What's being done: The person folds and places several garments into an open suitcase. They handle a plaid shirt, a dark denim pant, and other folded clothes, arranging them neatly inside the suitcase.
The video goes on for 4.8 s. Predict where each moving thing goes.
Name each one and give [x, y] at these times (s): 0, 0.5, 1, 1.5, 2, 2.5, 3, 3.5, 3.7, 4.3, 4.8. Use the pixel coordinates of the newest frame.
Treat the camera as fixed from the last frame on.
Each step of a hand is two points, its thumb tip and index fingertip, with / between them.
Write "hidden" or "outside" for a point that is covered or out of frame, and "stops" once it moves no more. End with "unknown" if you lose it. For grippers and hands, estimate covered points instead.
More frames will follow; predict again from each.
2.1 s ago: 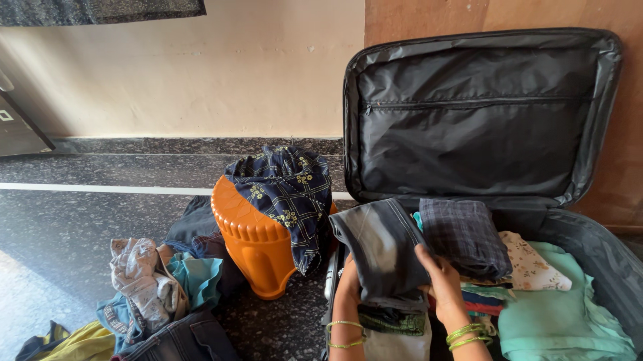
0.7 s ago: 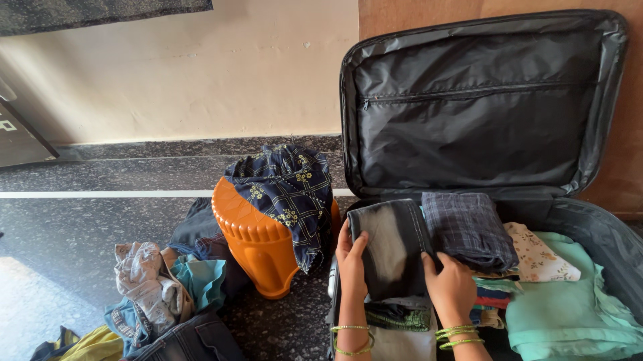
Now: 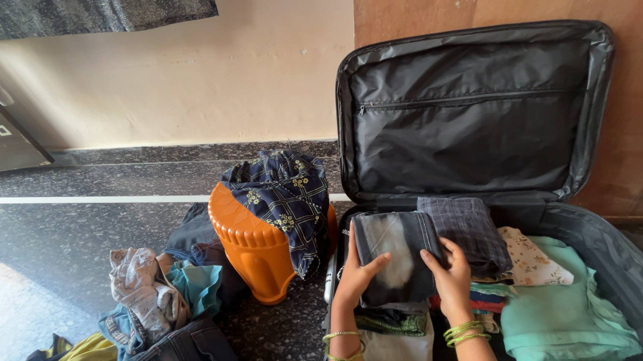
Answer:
folded dark faded denim jeans: [396, 256] [394, 255] [392, 252] [391, 251] [391, 248] [387, 250] [381, 254] [382, 254] [381, 253] [379, 253] [376, 252]
left hand: [385, 254]/[354, 223] [375, 246]/[354, 216] [374, 254]/[355, 240] [371, 253]/[353, 244] [383, 259]/[378, 221] [402, 248]/[389, 222] [389, 251]/[377, 223] [373, 245]/[371, 221] [373, 246]/[370, 222] [369, 244]/[363, 222] [368, 247]/[363, 220]
right hand: [422, 251]/[436, 237] [401, 265]/[433, 238] [408, 257]/[434, 240] [410, 256]/[432, 242] [409, 256]/[430, 246] [410, 259]/[428, 248] [397, 263]/[402, 242] [372, 271]/[386, 245] [372, 267]/[382, 243] [368, 238]/[373, 216] [374, 229]/[392, 210]

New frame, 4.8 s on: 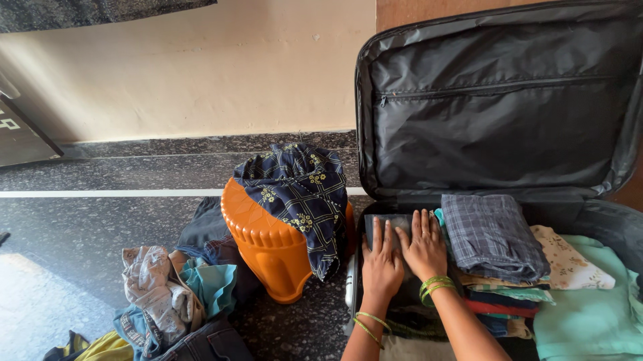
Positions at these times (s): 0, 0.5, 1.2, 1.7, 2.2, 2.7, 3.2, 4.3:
folded dark faded denim jeans: [402, 255] [403, 258] [404, 261] [407, 256] [409, 253] [410, 248] [479, 207] [412, 230]
left hand: [395, 250]/[388, 222] [397, 253]/[389, 223] [397, 253]/[388, 222] [393, 246]/[378, 220] [383, 238]/[363, 217] [349, 234]/[362, 225] [396, 251]/[375, 228] [388, 252]/[376, 242]
right hand: [398, 230]/[418, 210] [405, 247]/[432, 225] [420, 279]/[441, 255] [429, 271]/[451, 260] [437, 264]/[433, 263] [443, 267]/[441, 258] [502, 246]/[494, 236] [431, 251]/[437, 231]

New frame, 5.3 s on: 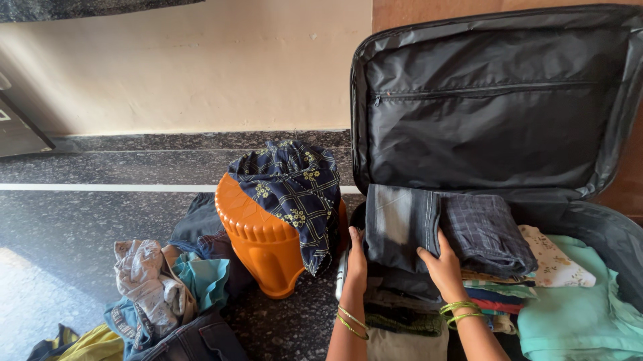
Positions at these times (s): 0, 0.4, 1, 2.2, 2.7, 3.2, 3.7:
left hand: [351, 228]/[363, 231] [357, 231]/[368, 235] [362, 231]/[368, 240] [374, 233]/[362, 223] [385, 237]/[360, 227] [380, 241]/[360, 219] [374, 236]/[352, 222]

